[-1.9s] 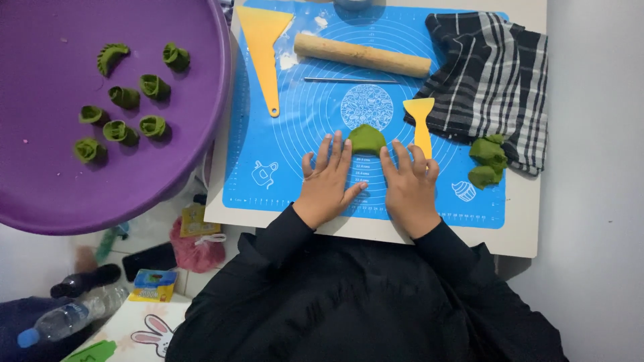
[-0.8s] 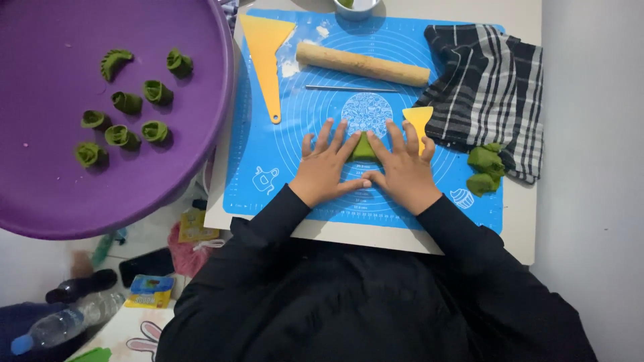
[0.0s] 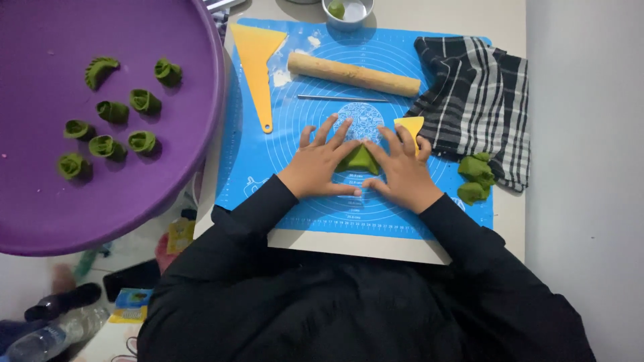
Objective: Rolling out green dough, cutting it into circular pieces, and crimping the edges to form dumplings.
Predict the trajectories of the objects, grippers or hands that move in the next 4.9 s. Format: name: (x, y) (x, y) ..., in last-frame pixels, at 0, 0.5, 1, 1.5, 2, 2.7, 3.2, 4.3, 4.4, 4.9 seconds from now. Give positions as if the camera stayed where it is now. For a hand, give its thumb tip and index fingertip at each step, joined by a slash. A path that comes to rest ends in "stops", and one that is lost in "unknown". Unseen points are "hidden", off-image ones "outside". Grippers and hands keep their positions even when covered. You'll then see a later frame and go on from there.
small yellow plastic scraper: (411, 131) (415, 141) (412, 118) (403, 107) (361, 140) (357, 142) (361, 141) (365, 140) (377, 140) (377, 139)
left hand: (361, 197)/(356, 141) (354, 191)/(361, 141) (350, 182)/(353, 137) (347, 178)/(352, 152) (334, 174)/(342, 148) (335, 173)/(344, 153) (336, 174)/(345, 153) (340, 177)/(345, 152) stops
right hand: (358, 187)/(367, 141) (410, 165)/(433, 162) (413, 135)/(416, 128) (411, 120)/(421, 117) (360, 149)/(362, 150) (356, 148)/(358, 147) (360, 148)/(359, 149) (363, 142)/(364, 146) (376, 143)/(372, 144) (375, 142)/(376, 143)

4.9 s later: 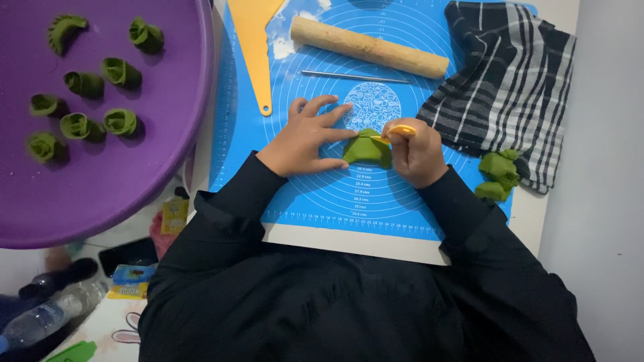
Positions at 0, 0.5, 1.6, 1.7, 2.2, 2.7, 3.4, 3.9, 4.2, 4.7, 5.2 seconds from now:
small yellow plastic scraper: (394, 133) (396, 134) (411, 140) (411, 141) (402, 138) (434, 98) (418, 82) stops
small green dough trimming: (370, 132) (370, 132) (370, 132) (370, 132) (363, 122) (362, 114) (363, 119) (384, 112) hidden hidden hidden
left hand: (348, 165)/(355, 135) (349, 164)/(355, 135) (349, 165)/(354, 134) (351, 164)/(355, 132) (351, 149)/(357, 112) (340, 131)/(362, 129) (363, 122)/(357, 111) (370, 123)/(363, 110) (366, 122)/(370, 108) (352, 111)/(357, 101) (350, 110)/(356, 106)
right hand: (391, 131)/(392, 132) (388, 132)/(390, 130) (406, 137)/(406, 127) (405, 138)/(405, 128) (399, 138)/(398, 130) (432, 99)/(464, 63) (383, 120)/(378, 109) (365, 136)/(370, 113) (455, 126)/(455, 117) (513, 150)/(508, 138) (442, 151)/(447, 139)

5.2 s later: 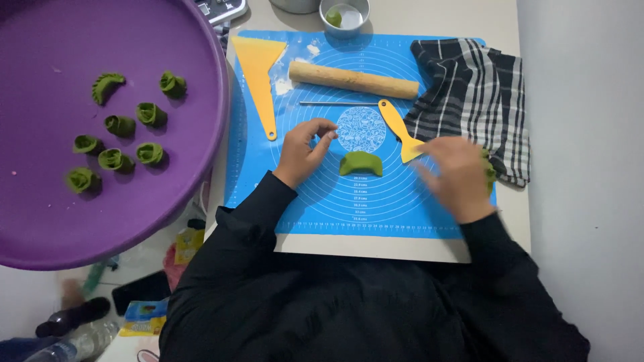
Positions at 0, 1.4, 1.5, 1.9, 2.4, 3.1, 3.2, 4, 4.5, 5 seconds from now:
folded green dough dumpling: (360, 164) (361, 143) (371, 127) (365, 123) (375, 145) (373, 159) (373, 159) (372, 155) (369, 155) (363, 146)
left hand: (332, 130)/(336, 127) (330, 132)/(335, 128) (332, 132)/(338, 127) (359, 137)/(365, 121) (367, 152)/(378, 142) (372, 167)/(378, 151) (371, 166)/(378, 150) (371, 165)/(375, 148) (369, 164)/(371, 147) (369, 157)/(360, 125)
right hand: (415, 159)/(417, 148) (366, 143)/(359, 136) (376, 128)/(369, 118) (368, 134)/(368, 112) (377, 130)/(372, 130) (369, 141)/(368, 145) (368, 139)/(367, 144) (368, 134)/(359, 131) (369, 141)/(368, 143) (368, 137)/(369, 140)

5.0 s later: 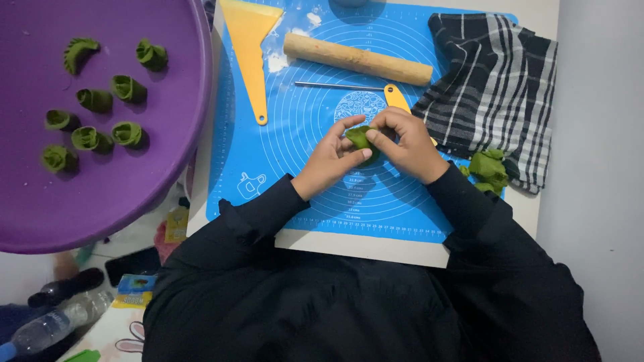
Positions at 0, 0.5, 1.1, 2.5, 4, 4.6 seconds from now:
folded green dough dumpling: (362, 144) (361, 147) (364, 146) (363, 137) (358, 129) (355, 123)
left hand: (368, 155)/(362, 116) (362, 152)/(367, 136) (365, 155)/(367, 144) (369, 151)/(367, 134) (368, 142)/(364, 122) (362, 142)/(355, 118)
right hand: (369, 132)/(370, 135) (375, 130)/(364, 111) (367, 128)/(370, 131) (385, 119)/(374, 109) (385, 117)/(380, 129) (387, 122)/(375, 139)

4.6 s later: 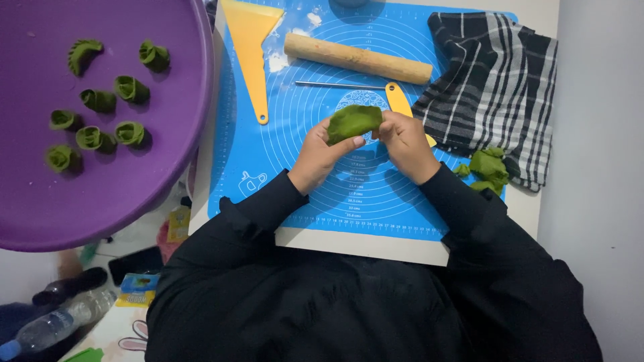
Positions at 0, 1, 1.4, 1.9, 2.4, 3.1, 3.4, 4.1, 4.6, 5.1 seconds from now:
folded green dough dumpling: (354, 123) (348, 117) (351, 122) (357, 121) (366, 124) (362, 122) (365, 132) (367, 131) (356, 128) (346, 112)
left hand: (361, 142)/(354, 117) (355, 130)/(350, 110) (360, 138)/(353, 107) (353, 128)/(353, 109) (363, 134)/(365, 113) (361, 137)/(364, 116) (364, 152)/(367, 125) (366, 150)/(367, 124) (358, 131)/(360, 116) (349, 115)/(349, 100)
right hand: (385, 122)/(374, 139) (382, 119)/(375, 136) (370, 121)/(371, 126) (379, 116)/(371, 106) (381, 110)/(376, 114) (365, 109)/(362, 94) (370, 113)/(368, 121) (372, 108)/(358, 98) (366, 107)/(356, 102) (367, 111)/(363, 115)

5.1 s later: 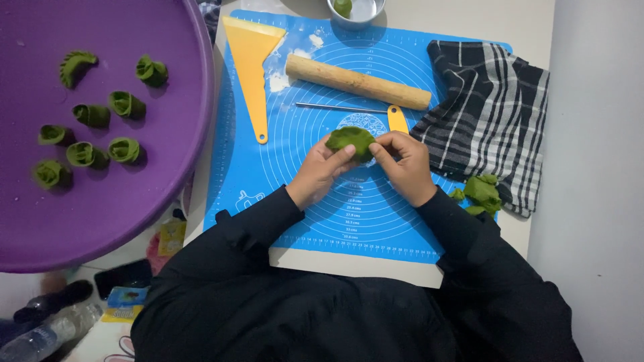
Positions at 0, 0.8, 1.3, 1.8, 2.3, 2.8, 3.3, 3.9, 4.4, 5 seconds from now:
folded green dough dumpling: (351, 143) (350, 138) (348, 136) (370, 182) (365, 184) (365, 184) (365, 181) (365, 176) stops
left hand: (354, 146)/(354, 130) (352, 146)/(349, 127) (350, 144)/(348, 126) (369, 178)/(375, 175) (365, 177)/(371, 176) (363, 176)/(371, 175) (364, 175)/(373, 170) (361, 173)/(371, 166) stops
right hand: (372, 143)/(368, 146) (377, 143)/(371, 145) (366, 156)/(370, 159) (375, 150)/(364, 152) (369, 162)/(367, 163) (377, 149)/(372, 161) (372, 160)/(369, 160) (375, 147)/(365, 143) (375, 149)/(370, 146) (377, 143)/(372, 150)

